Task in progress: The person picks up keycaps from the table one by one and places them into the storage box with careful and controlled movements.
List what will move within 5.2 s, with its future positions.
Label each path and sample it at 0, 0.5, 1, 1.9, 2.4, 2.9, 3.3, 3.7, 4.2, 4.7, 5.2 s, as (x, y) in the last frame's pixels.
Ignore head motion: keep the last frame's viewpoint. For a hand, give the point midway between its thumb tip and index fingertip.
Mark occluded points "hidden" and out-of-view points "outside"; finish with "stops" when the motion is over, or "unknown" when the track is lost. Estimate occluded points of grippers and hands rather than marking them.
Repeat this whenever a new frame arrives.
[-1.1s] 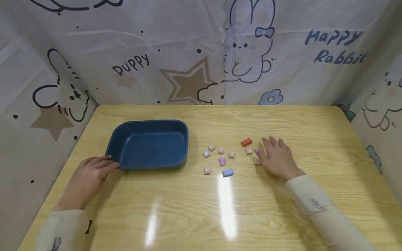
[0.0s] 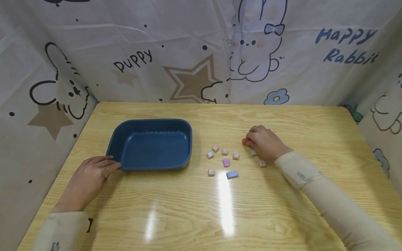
red keycap: (246, 142) (187, 129) (166, 138) (177, 139) stops
blue keycap: (232, 174) (232, 174) (232, 174) (232, 174) (232, 174) (233, 175) (232, 174) (232, 170) (221, 150) (185, 136) (165, 138)
right hand: (240, 140) (186, 130) (166, 137) (180, 130) (216, 143) (229, 173) (231, 172) (230, 167) (221, 150) (187, 137) (167, 138)

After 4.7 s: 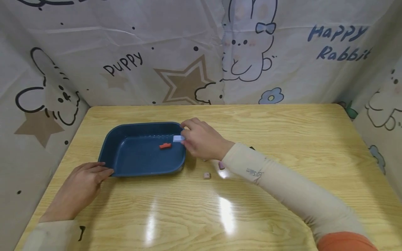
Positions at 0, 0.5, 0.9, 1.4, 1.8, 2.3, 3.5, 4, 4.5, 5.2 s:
blue keycap: (178, 139) (158, 141) (163, 170) stops
pale pink keycap: hidden (259, 164) (259, 164) (259, 164) hidden hidden (257, 161) hidden hidden (162, 149)
right hand: (180, 140) (160, 142) (157, 142) (159, 138) (186, 130) (234, 142) (251, 160) (233, 150) (176, 142) (162, 142)

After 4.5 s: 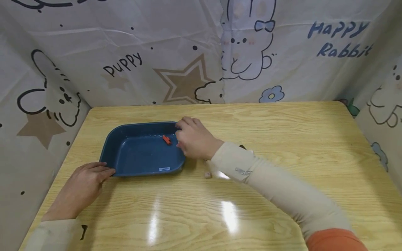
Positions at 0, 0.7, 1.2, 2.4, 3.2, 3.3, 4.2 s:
right hand: (176, 141) (162, 142) (183, 134) (244, 153) (226, 143) (218, 140) (166, 139)

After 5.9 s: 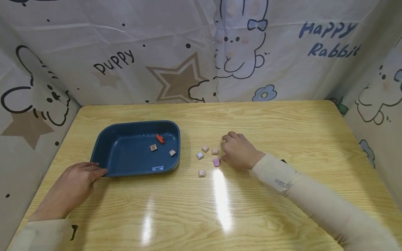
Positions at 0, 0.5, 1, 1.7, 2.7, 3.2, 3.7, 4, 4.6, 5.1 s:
pale pink keycap: hidden (226, 155) (225, 154) (168, 139) (158, 152) stops
pale pink keycap: (215, 151) (215, 151) (215, 151) hidden hidden hidden (215, 152) (216, 151) (204, 144) (161, 147)
right hand: (218, 151) (222, 154) (221, 153) (167, 136) (177, 133) (206, 138) (210, 150) (212, 151) (200, 144) (159, 146)

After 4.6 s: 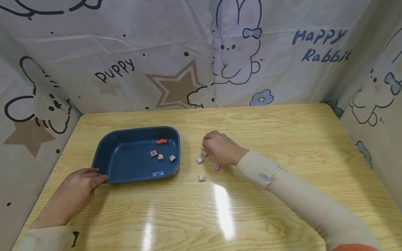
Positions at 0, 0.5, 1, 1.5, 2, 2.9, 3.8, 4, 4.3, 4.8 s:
pale pink keycap: (203, 148) (161, 151) (167, 170) stops
purple keycap: (216, 167) (216, 167) (216, 167) (216, 167) (217, 166) (216, 161) (155, 147) (160, 152) (167, 159) (167, 159)
right hand: (200, 148) (159, 151) (161, 139) (196, 146) (211, 164) (213, 159) (155, 144) (153, 144) (159, 141) (185, 134)

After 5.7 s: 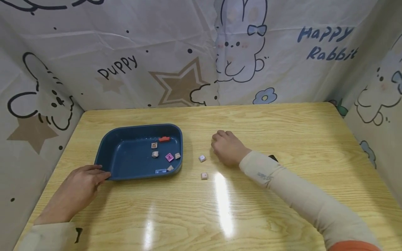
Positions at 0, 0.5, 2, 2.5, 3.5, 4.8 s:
pale lavender keycap: (202, 158) (202, 158) hidden hidden (203, 157) (165, 134)
right hand: (210, 147) (212, 139) (164, 142) (186, 138) (200, 155) (163, 134)

